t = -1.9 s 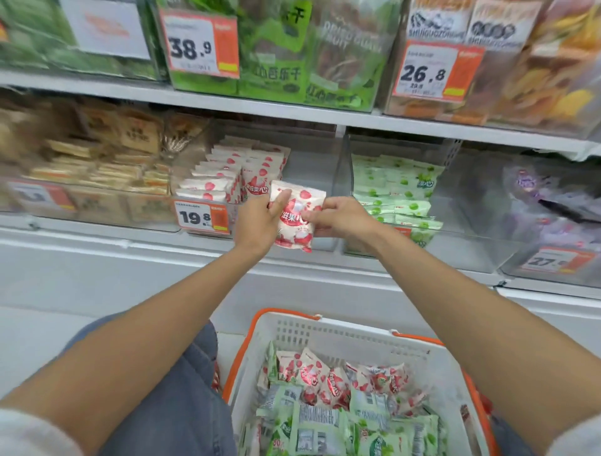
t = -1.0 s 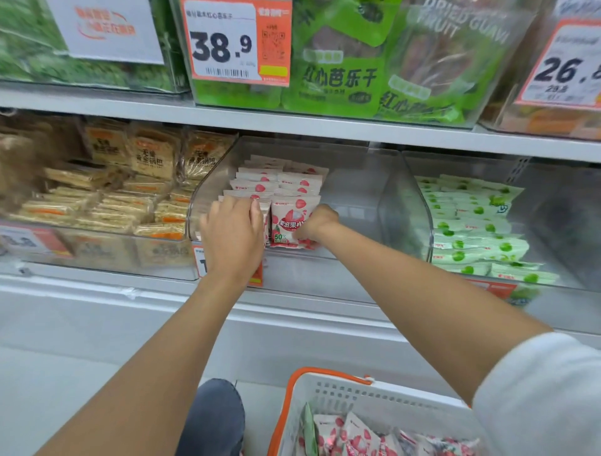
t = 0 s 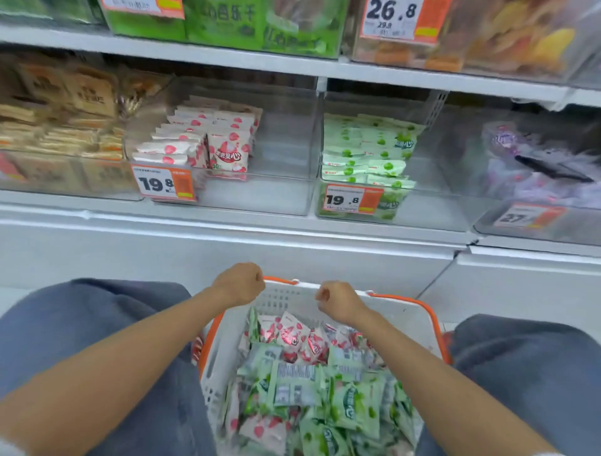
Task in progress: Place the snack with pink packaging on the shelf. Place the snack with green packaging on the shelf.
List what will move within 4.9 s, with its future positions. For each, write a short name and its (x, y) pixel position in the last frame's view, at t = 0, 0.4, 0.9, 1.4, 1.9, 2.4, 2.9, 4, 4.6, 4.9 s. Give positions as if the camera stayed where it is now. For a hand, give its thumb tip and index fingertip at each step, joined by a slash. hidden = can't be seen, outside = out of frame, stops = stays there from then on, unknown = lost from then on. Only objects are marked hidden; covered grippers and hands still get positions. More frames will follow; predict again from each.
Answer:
pink snack packet: (292, 334) (292, 334) (287, 315) (251, 168) (231, 154) (230, 163) stops
green snack packet: (261, 360) (261, 360) (261, 360) (261, 360) (261, 360) (261, 360) (261, 360) (261, 360) (273, 348) (308, 295)
left hand: (260, 280)/(257, 289) (262, 310)/(254, 322) (268, 312)/(266, 296) (258, 195)/(247, 170) (192, 156)/(178, 145) (193, 154)/(180, 146) (194, 156)/(181, 145) (249, 353)/(260, 339) (257, 346)/(271, 336) (302, 285)/(301, 286)
right hand: (323, 304)/(318, 305) (309, 343)/(308, 332) (296, 308)/(297, 308) (262, 156)/(262, 156) (233, 139)/(234, 136) (220, 173)/(244, 161) (226, 178)/(242, 164) (326, 344)/(321, 353) (325, 336)/(320, 338) (314, 297)/(316, 285)

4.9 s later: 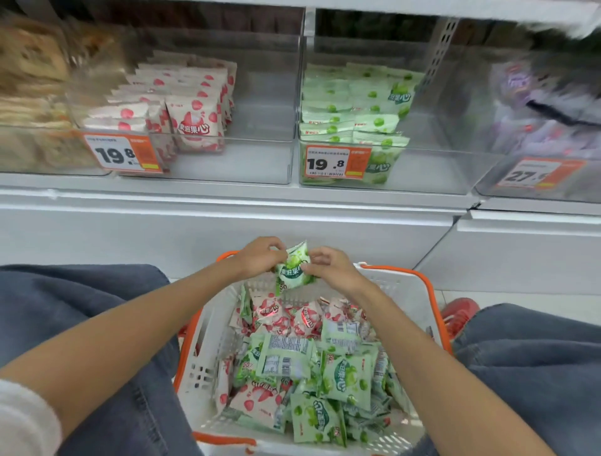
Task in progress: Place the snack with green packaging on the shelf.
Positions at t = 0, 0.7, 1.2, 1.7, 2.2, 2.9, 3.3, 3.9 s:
green snack packet: (294, 268) (414, 130) (407, 102) (399, 97) stops
green snack packet: (340, 336) (340, 336) (340, 336) (340, 336) (340, 336) (340, 336) (333, 336) (332, 299)
left hand: (288, 258)/(288, 258) (401, 65)/(392, 105) (379, 97)/(366, 96) (377, 100)/(365, 94) (372, 92)/(366, 103) (278, 285)/(273, 291) (282, 296)/(278, 304) (315, 308)/(315, 280)
right hand: (300, 269)/(303, 256) (417, 138)/(416, 132) (409, 100)/(418, 103) (390, 113)/(393, 107) (417, 111)/(411, 105) (351, 322)/(344, 325) (332, 332)/(340, 337) (334, 289)/(343, 292)

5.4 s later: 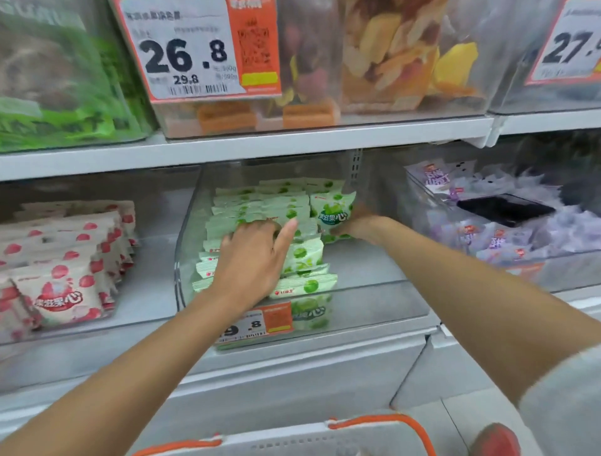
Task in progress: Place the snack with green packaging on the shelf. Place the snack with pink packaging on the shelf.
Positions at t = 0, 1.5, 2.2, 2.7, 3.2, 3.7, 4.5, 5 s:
pink snack packet: hidden hidden outside outside (99, 390) (29, 293) (46, 312) (46, 312)
left hand: (293, 218)/(274, 256) (279, 290)/(280, 306) outside outside (57, 366)/(53, 425) outside outside outside
right hand: (325, 237)/(338, 214) (332, 284)/(333, 285) outside outside (97, 385)/(106, 367) (40, 275)/(43, 269) (63, 281)/(57, 271) outside

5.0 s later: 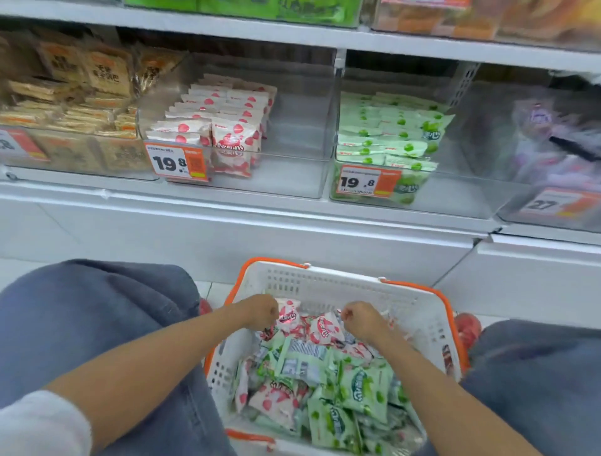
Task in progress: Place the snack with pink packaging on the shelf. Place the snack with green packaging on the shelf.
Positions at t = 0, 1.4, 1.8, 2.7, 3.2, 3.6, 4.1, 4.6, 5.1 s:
green snack packet: (304, 362) (385, 238) (463, 142) (426, 141) (430, 141) stops
green snack packet: (363, 388) (363, 388) (363, 388) (363, 388) (363, 388) (363, 388) (363, 388) (365, 385) (402, 250)
left hand: (268, 319)/(269, 324) (386, 203)/(372, 218) (470, 120)/(438, 146) (414, 132)/(402, 127) (414, 130)/(403, 126) (363, 239)/(362, 247) (309, 309)/(306, 320) (324, 325)/(320, 332) (395, 210)/(386, 234)
right hand: (349, 325)/(343, 328) (390, 232)/(385, 236) (460, 159)/(457, 160) (408, 156)/(430, 140) (433, 152)/(445, 147) (402, 244)/(400, 245) (373, 374)/(393, 383) (379, 388)/(390, 384) (403, 238)/(407, 229)

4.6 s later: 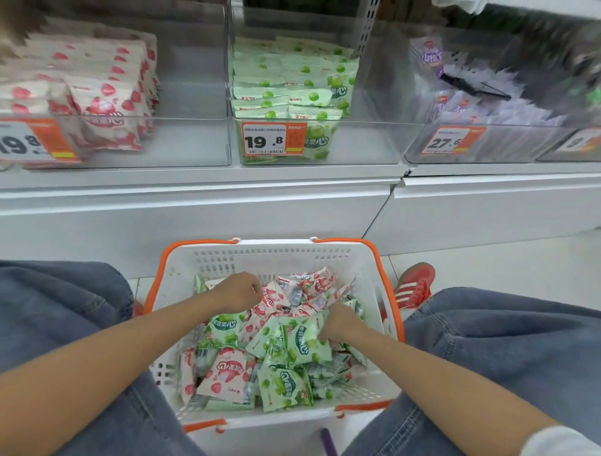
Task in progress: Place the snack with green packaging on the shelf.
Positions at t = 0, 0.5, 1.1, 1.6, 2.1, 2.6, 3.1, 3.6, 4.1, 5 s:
green snack packet: (307, 340) (316, 205) (365, 81) (339, 88) (340, 90) (340, 90) (340, 90) (340, 90) (340, 90) hidden
green snack packet: hidden (323, 338) (323, 338) (323, 338) (323, 338) (323, 338) (313, 306) (311, 172) (365, 86) (342, 100)
left hand: (260, 295)/(257, 302) (305, 164)/(299, 192) (315, 83)/(300, 93) (311, 79)/(298, 101) (310, 77)/(307, 88) (256, 241)/(252, 254) (255, 270)/(254, 279) (303, 143)/(291, 164) (319, 80)/(297, 92) (314, 82)/(299, 96)
right hand: (321, 339)/(330, 334) (316, 193)/(322, 183) (358, 90)/(362, 93) (326, 113)/(338, 95) (345, 107)/(358, 90) (322, 255)/(320, 257) (325, 298)/(325, 299) (315, 172)/(313, 165) (365, 98)/(369, 90) (340, 119)/(356, 106)

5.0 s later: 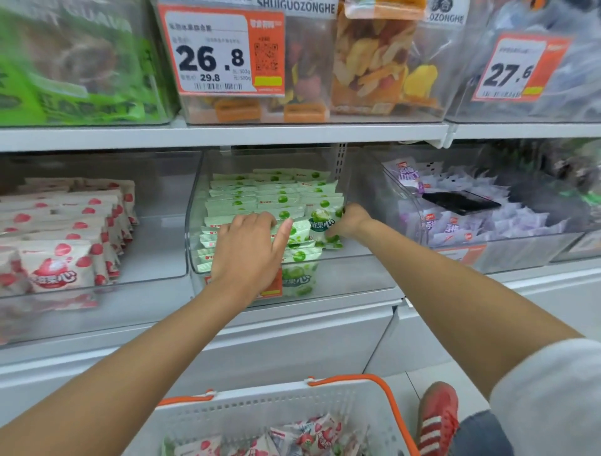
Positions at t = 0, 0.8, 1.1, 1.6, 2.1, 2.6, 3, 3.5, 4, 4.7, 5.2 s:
green snack packet: outside outside outside outside (310, 437) (279, 402) (350, 244) (329, 230) stops
left hand: (287, 222)/(274, 230) (221, 445)/outside outside (259, 404)/(263, 429) (297, 407)/(282, 351) (283, 352)/(283, 368) (292, 211)/(297, 248) (294, 227)/(279, 218) (294, 227)/(281, 221) (292, 228)/(281, 223) (207, 450)/outside
right hand: (324, 238)/(340, 222) outside outside (284, 419)/(278, 433) (322, 389)/(311, 367) (292, 386)/(297, 359) (353, 257)/(355, 241) (326, 247)/(340, 233) (324, 243)/(341, 225) (347, 226)/(350, 218) (329, 450)/outside

